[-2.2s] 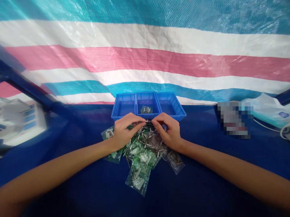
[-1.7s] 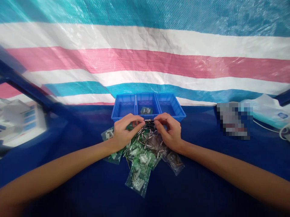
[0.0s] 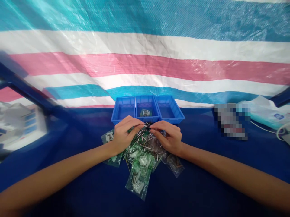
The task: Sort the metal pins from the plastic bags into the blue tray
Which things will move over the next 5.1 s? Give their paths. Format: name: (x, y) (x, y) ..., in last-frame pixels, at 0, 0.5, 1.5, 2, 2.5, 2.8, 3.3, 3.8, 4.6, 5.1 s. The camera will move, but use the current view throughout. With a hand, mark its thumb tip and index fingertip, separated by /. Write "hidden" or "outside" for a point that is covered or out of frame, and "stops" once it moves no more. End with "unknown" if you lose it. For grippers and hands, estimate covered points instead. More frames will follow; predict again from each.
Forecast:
left hand: (143, 126)/(145, 125) (145, 128)/(145, 128) (144, 127)/(146, 124) (142, 125)/(143, 128) (144, 127)/(145, 126) (143, 126)/(144, 126) (140, 125)/(141, 120) (140, 125)/(139, 121) (140, 126)/(140, 122) (141, 126)/(140, 124)
right hand: (152, 130)/(149, 129) (157, 129)/(155, 127) (150, 128)/(149, 127) (151, 126)/(148, 125) (152, 125)/(151, 133) (151, 127)/(148, 128) stops

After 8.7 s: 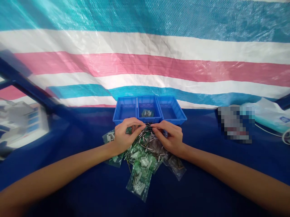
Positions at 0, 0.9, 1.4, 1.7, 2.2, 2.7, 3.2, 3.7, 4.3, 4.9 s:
thin metal pin: (148, 125) (147, 126) (147, 127) (147, 127) (148, 126) (148, 126) (147, 127) (147, 126) (148, 127) (135, 107)
left hand: (143, 126)/(143, 123) (144, 126)/(143, 125) (144, 126)/(143, 125) (144, 126)/(143, 124) (145, 127)/(145, 126) (144, 125)/(143, 128) (139, 125)/(144, 124) (146, 129)/(146, 128) (145, 128)/(146, 127) (133, 107)/(135, 104)
right hand: (155, 128)/(150, 127) (152, 131)/(148, 129) (152, 131)/(147, 130) (153, 130)/(148, 128) (153, 129)/(149, 126) (153, 128)/(150, 128) (151, 129)/(150, 132) (152, 131)/(147, 128) (152, 129)/(150, 132) (150, 130)/(151, 135)

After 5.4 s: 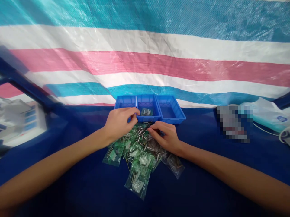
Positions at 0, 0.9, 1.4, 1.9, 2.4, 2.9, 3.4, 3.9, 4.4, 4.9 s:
small green plastic bag of pins: (130, 130) (131, 126) (150, 121) (150, 118) (151, 117) (150, 118) (149, 118) (147, 120) (149, 118) (148, 121)
left hand: (134, 116)/(138, 116) (134, 122)/(134, 125) (145, 121)/(143, 115) (147, 124)/(141, 129) (149, 126)/(145, 125) (148, 126)/(138, 131) (148, 126)/(137, 131) (148, 127)/(137, 134) (148, 126)/(137, 133) (149, 128)/(142, 133)
right hand: (150, 130)/(150, 135) (151, 128)/(149, 131) (153, 125)/(153, 129) (152, 126)/(151, 127) (154, 124)/(152, 128) (152, 127)/(154, 132) (152, 127)/(153, 131) (153, 126)/(152, 129) (154, 124)/(155, 131) (154, 124)/(155, 131)

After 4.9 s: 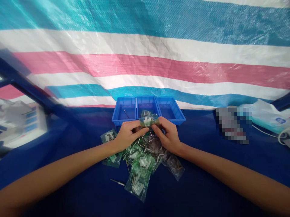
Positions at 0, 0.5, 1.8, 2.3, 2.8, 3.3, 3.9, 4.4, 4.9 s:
left hand: (149, 128)/(142, 134) (150, 130)/(141, 135) (148, 129)/(142, 133) (147, 129)/(141, 134) (148, 129)/(144, 132) (147, 126)/(146, 125) (148, 127)/(147, 128) (146, 125)/(143, 125) (146, 125)/(145, 125)
right hand: (154, 125)/(155, 132) (154, 125)/(155, 131) (152, 126)/(151, 129) (151, 128)/(151, 128) (152, 128)/(150, 126) (152, 126)/(151, 126) (152, 127)/(150, 122) (151, 127)/(151, 127) (152, 127)/(152, 127)

